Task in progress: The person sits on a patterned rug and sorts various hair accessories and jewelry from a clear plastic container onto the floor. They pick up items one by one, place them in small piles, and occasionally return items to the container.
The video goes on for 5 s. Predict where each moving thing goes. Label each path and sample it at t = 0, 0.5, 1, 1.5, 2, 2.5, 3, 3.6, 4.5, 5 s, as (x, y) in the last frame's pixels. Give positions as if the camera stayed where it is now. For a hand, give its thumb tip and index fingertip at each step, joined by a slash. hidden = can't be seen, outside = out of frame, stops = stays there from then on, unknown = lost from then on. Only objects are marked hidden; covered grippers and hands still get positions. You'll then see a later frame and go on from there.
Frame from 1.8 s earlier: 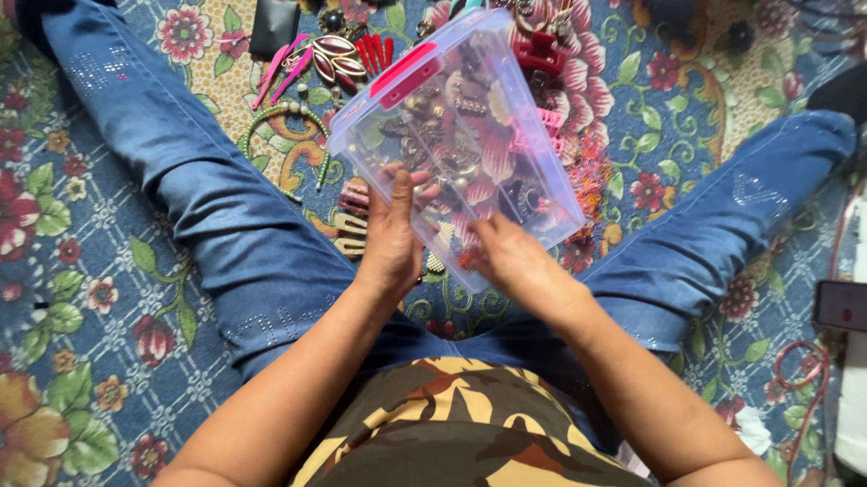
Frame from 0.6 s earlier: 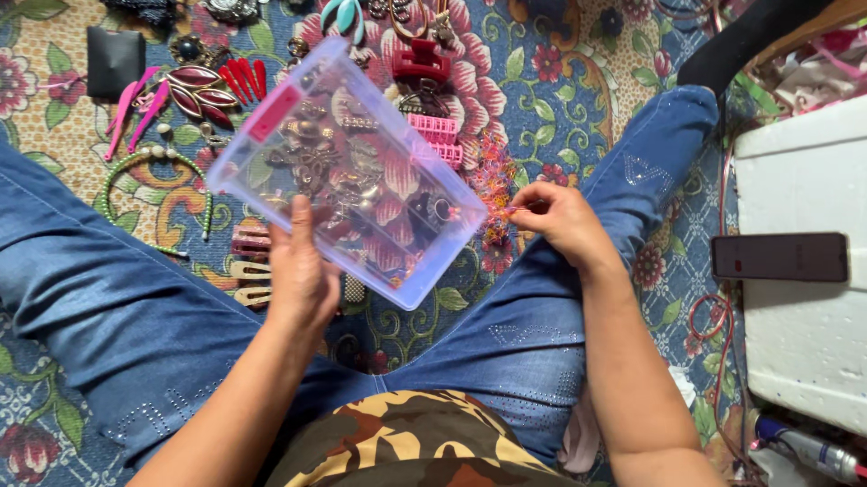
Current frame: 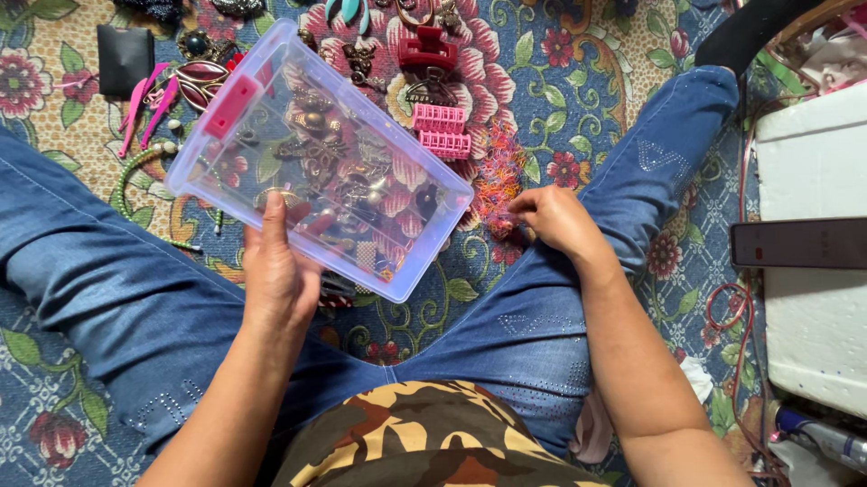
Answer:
clear plastic container with pink latch: (320, 160) (328, 153) (428, 123) (485, 164) (486, 195) (477, 204) (474, 215) (499, 82) (318, 87) (311, 97)
left hand: (271, 201)/(277, 195) (284, 203)/(286, 195) (392, 183)/(369, 128) (420, 133)/(438, 125) (425, 143)/(447, 139) (432, 155)/(452, 134) (437, 162)/(457, 136) (398, 71)/(396, 43) (262, 112)/(298, 81) unknown
right hand: (521, 216)/(511, 205) (525, 217)/(514, 205) (538, 195)/(552, 140) (577, 182)/(620, 137) (581, 189)/(636, 146) (649, 184)/(647, 141) (601, 165)/(583, 149) (620, 201)/(630, 110) (499, 167)/(489, 83) (671, 297)/(674, 286)

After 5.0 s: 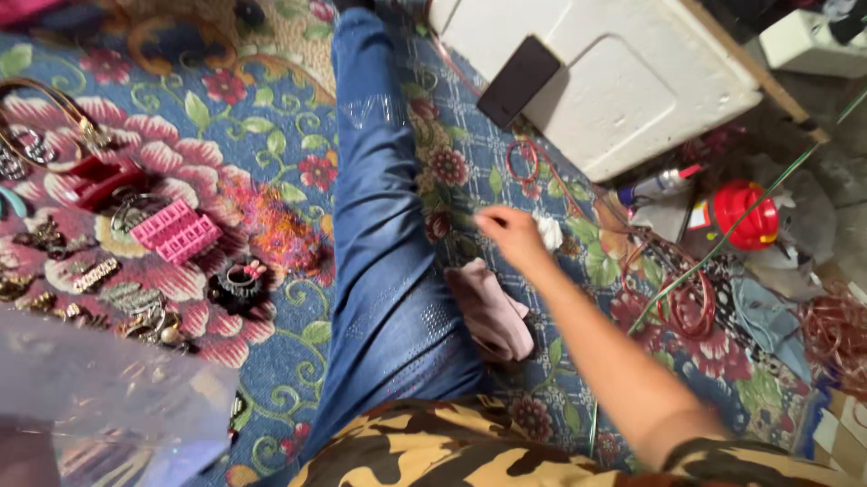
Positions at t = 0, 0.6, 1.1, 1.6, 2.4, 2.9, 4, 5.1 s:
clear plastic container with pink latch: outside outside (39, 390) outside (15, 434) (5, 431) outside outside
pale pink cloth: (490, 311) (524, 348) (169, 292) outside outside outside outside outside
right hand: (465, 223)/(463, 212) (506, 331)/(496, 315) (169, 224)/(143, 181) (31, 486)/outside outside outside outside outside

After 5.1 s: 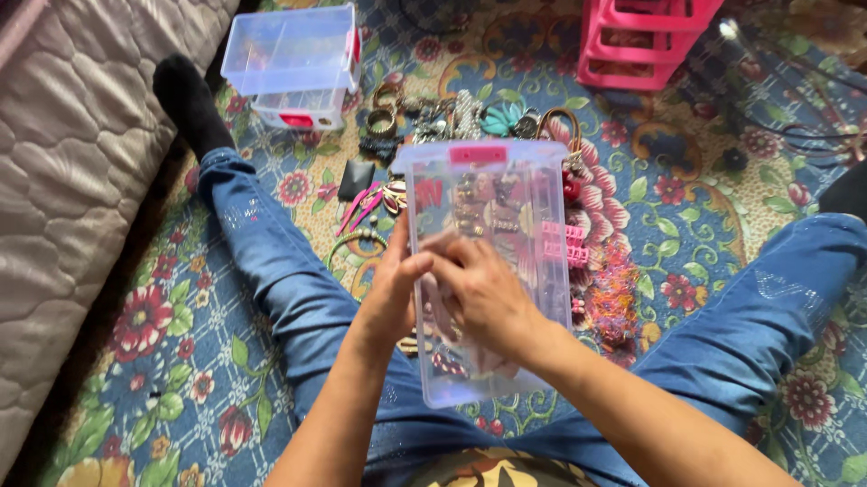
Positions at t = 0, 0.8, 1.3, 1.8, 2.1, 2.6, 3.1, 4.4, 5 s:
clear plastic container with pink latch: (488, 271) (497, 286) (507, 302) (491, 281) (479, 271) (463, 250) (518, 259) (500, 247) (492, 195)
pale pink cloth: (454, 291) (457, 298) (473, 411) (452, 385) (457, 369) (469, 361) (440, 357) (480, 304) (503, 303)
left hand: (425, 258)/(427, 199) (439, 273)/(440, 220) (456, 279)/(456, 235) (451, 269)/(433, 225) (435, 260)/(420, 217) (385, 261)/(394, 197) (454, 318)/(421, 243) (419, 282)/(390, 220) (460, 299)/(437, 216)
right hand: (448, 292)/(423, 259) (441, 300)/(438, 267) (455, 406)/(460, 401) (447, 415)/(441, 385) (473, 395)/(450, 361) (466, 373)/(459, 355) (436, 355)/(430, 332) (478, 313)/(459, 287) (492, 307)/(498, 296)

